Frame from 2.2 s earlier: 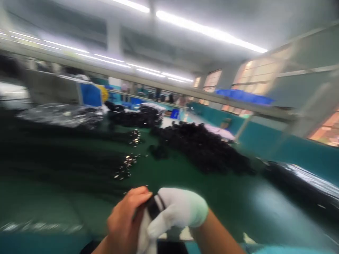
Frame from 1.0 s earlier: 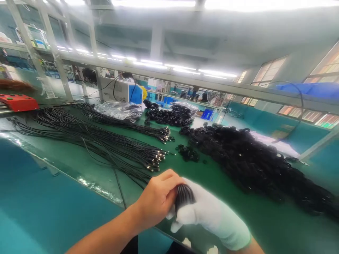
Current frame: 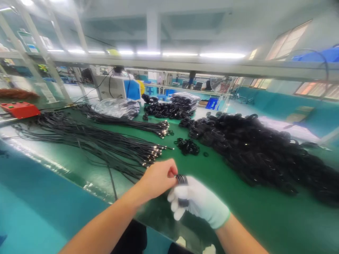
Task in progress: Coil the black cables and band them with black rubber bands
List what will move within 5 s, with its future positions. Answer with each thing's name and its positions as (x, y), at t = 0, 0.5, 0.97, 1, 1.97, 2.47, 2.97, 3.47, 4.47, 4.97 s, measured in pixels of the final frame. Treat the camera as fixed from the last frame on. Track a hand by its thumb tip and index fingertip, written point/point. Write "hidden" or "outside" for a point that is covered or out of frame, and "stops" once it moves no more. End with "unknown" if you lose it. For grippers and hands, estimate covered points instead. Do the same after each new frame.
black cable: (182, 190) (191, 184) (191, 180) (191, 180) (203, 176) (200, 175) (182, 183) (197, 180) (184, 178) (182, 172)
black rubber band: hidden hidden hidden hidden (186, 182) (184, 188) (185, 190) (185, 186) hidden hidden
left hand: (174, 179)/(174, 177) (179, 150)/(180, 150) (181, 149)/(183, 151) (181, 149)/(183, 151) (176, 180)/(175, 180) (182, 201)/(183, 188) (185, 202)/(185, 182) (178, 183)/(178, 190) (178, 169)/(185, 167) (182, 162)/(183, 163)
right hand: (176, 191)/(171, 190) (188, 186)/(179, 178) (187, 180)/(179, 174) (188, 180)/(179, 174) (203, 187)/(193, 179) (185, 180)/(185, 169) unknown

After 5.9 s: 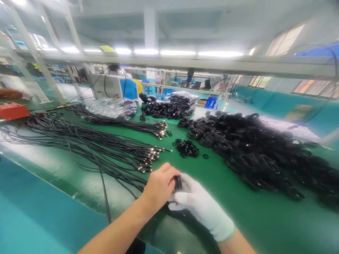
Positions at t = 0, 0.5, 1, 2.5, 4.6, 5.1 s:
black cable: (177, 183) (179, 177) (180, 181) (197, 176) hidden hidden
black cable: hidden hidden hidden hidden (100, 146) (142, 118)
left hand: (170, 178)/(181, 177) (172, 173)/(182, 169) (175, 168)/(182, 169) (162, 162)/(165, 163) (101, 143)/(107, 141) (137, 120)/(142, 116)
right hand: (175, 196)/(172, 175) (177, 184)/(173, 173) (181, 182)/(175, 171) (198, 184)/(198, 165) unknown

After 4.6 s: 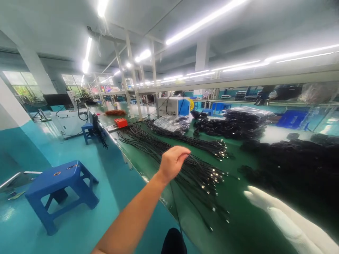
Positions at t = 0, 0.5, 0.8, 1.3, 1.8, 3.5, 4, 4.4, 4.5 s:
black cable: (186, 155) (245, 142) outside (289, 234) (296, 247) outside outside outside outside
left hand: (188, 153)/(191, 153) (240, 143)/(244, 140) (338, 143)/outside (265, 210)/(270, 213) (296, 241)/(296, 244) (309, 209)/(304, 214) (315, 252)/(299, 241) (261, 204)/(258, 214) (251, 201)/(249, 208)

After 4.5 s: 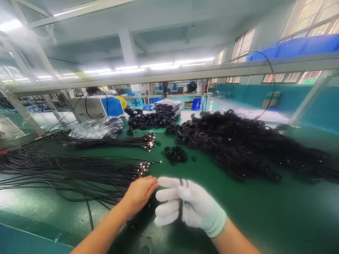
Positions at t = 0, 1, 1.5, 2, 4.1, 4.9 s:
black cable: (182, 201) (179, 199) (176, 205) (169, 208) hidden (179, 241)
left hand: (158, 183)/(159, 189) (156, 184)/(158, 190) (168, 209)/(164, 210) (151, 191)/(154, 198) outside (171, 225)/(175, 229)
right hand: (184, 192)/(165, 183) (180, 186)/(166, 180) (168, 198)/(160, 191) (167, 196)/(159, 190) outside (188, 216)/outside

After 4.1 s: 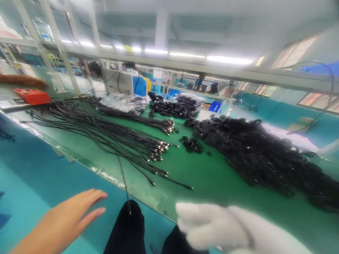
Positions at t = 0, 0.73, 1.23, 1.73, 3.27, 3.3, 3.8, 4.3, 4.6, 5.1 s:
black cable: hidden (206, 194) (215, 192) (212, 178) (204, 195) (205, 194) (199, 222) (201, 208) (216, 191) (194, 237)
left hand: (99, 212)/(102, 201) (200, 183)/(203, 187) (195, 180)/(200, 187) unknown
right hand: (220, 216)/(192, 223) (218, 180)/(186, 202) (218, 176)/(199, 177) (206, 165)/(192, 165) (227, 187)/(212, 186) (230, 184)/(216, 184) (198, 219)/(176, 213) (215, 199)/(196, 191) (226, 175)/(213, 165) (195, 228)/(172, 225)

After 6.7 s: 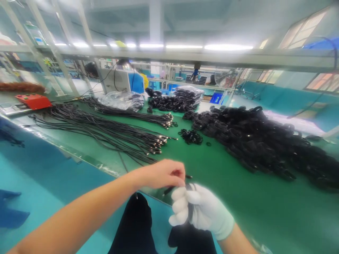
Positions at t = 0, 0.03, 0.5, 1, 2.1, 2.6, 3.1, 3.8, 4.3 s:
black cable: (190, 205) (190, 204) (183, 195) (174, 201) (175, 197) (177, 183) (179, 184) (179, 181) (195, 162)
left hand: (183, 184)/(182, 185) (183, 183)/(183, 184) (175, 184)/(178, 184) (169, 193)/(172, 193) (170, 184)/(183, 187) (170, 172)/(178, 168) (173, 171)/(176, 173) (175, 172)/(176, 169) (175, 133)/(174, 134)
right hand: (189, 194)/(180, 196) (190, 195)/(181, 195) (182, 200)/(168, 202) (168, 225)/(162, 238) (187, 191)/(186, 168) (168, 189)/(161, 180) (174, 181)/(165, 179) (171, 184)/(170, 184) (194, 159)/(185, 159)

